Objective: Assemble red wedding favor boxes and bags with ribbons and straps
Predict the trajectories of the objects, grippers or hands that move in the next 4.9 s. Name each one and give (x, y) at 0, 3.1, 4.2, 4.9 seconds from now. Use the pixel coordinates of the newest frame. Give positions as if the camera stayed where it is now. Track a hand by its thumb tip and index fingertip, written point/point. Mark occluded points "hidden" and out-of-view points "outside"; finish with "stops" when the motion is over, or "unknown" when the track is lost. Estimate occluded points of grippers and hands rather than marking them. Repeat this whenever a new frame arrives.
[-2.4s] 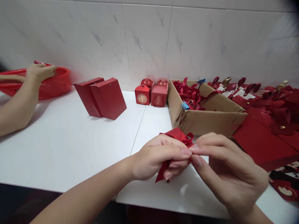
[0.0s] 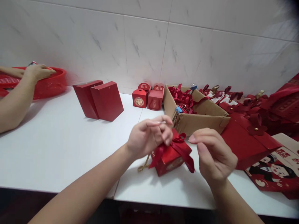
red gift box with ribbon bow: (171, 154) hidden outside outside
left hand: (161, 125)/(162, 130) (136, 111)/(134, 108) (134, 119)/(132, 120) (109, 109)/(91, 104)

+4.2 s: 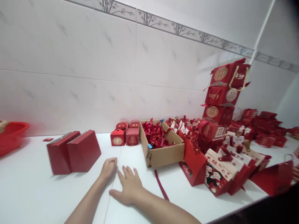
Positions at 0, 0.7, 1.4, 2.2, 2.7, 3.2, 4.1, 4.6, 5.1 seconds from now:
red favor bag with window: (85, 151) (87, 150) (134, 159) (128, 163) (129, 165) (131, 168) (123, 166) (119, 185) (123, 195)
left hand: (116, 164)/(115, 167) (90, 160)/(71, 160) (118, 163)/(117, 158) (122, 165)/(119, 158) (119, 164)/(123, 153) (117, 173)/(110, 151) (115, 158)/(124, 159) (117, 161)/(119, 156) (121, 163)/(124, 162)
right hand: (110, 192)/(120, 170) (122, 189)/(124, 175) (129, 170)/(142, 154) (141, 159)/(134, 157) (139, 164)/(137, 162) (139, 164)/(135, 158) (136, 169)/(138, 158) (133, 170)/(134, 158) (137, 168)/(136, 160)

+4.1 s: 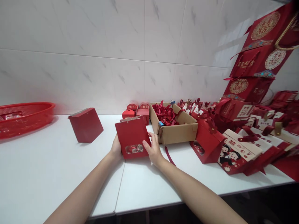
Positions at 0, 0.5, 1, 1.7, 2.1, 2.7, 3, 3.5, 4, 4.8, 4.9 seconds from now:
red favor bag with window: (133, 138) (131, 153) (135, 160) (139, 160) (141, 160) (141, 162) (140, 157) (143, 147) (142, 148) (141, 152) (141, 152)
left hand: (126, 130)/(134, 132) (128, 132)/(129, 130) (131, 135)/(134, 135) (132, 139)/(133, 135) (133, 139)/(134, 140) (140, 137)/(139, 138) (137, 134)/(135, 138) (138, 134)/(136, 137) (137, 135)/(137, 139) stops
right hand: (146, 141)/(147, 132) (143, 141)/(144, 132) (147, 140)/(145, 133) (148, 144)/(145, 141) (149, 139)/(145, 142) (152, 136)/(148, 144) (151, 137)/(146, 139) (176, 102)/(171, 102) (165, 115)/(166, 116) (171, 100)/(171, 101) (171, 101)/(174, 103)

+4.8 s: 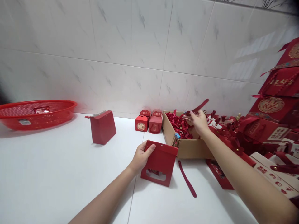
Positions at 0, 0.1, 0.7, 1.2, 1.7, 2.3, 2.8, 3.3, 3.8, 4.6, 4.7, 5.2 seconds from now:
red favor bag with window: (159, 163) (159, 163) (164, 162) (169, 163) (167, 166) (170, 161) (164, 163) (165, 172) (162, 171) (165, 167) (165, 167) (167, 165)
red handle strap: (199, 107) (207, 110) (195, 134) (187, 169) (189, 184) (189, 174) (159, 147) (167, 152) (170, 173) (166, 167) (166, 166) (168, 170)
left hand: (155, 144)/(155, 148) (156, 144)/(156, 148) (160, 145)/(159, 149) (167, 149)/(168, 150) (166, 153)/(168, 154) (167, 158)/(172, 156) (166, 161)/(167, 160) (158, 149)/(165, 145) (169, 172)/(172, 169) (167, 164)/(169, 161) (167, 164)/(168, 161) (167, 167)/(168, 163)
right hand: (189, 111)/(189, 111) (194, 113)/(195, 115) (189, 144)/(186, 139) (178, 151)/(174, 151) (179, 153)/(176, 155) (178, 155)/(181, 148) (169, 170)/(172, 171) (172, 165)/(177, 166) (173, 179)/(175, 178) (174, 176)/(177, 176) stops

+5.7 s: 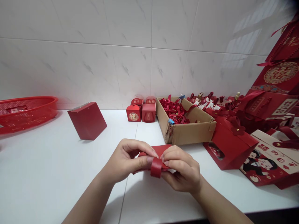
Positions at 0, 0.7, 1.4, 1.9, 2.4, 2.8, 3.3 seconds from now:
red handle strap: (156, 167) (156, 172) (155, 182) (157, 151) (157, 147) (155, 152) (154, 151)
left hand: (154, 159)/(155, 160) (155, 159)/(152, 162) (156, 167)/(159, 140) (156, 165)/(157, 139) (156, 149)/(154, 137) (156, 150)/(153, 143) (152, 153)/(149, 137)
right hand: (162, 170)/(164, 171) (160, 176)/(163, 175) (157, 174)/(161, 177) (162, 155)/(166, 157) (160, 150)/(160, 147) (161, 154)/(161, 151) (161, 156)/(161, 155)

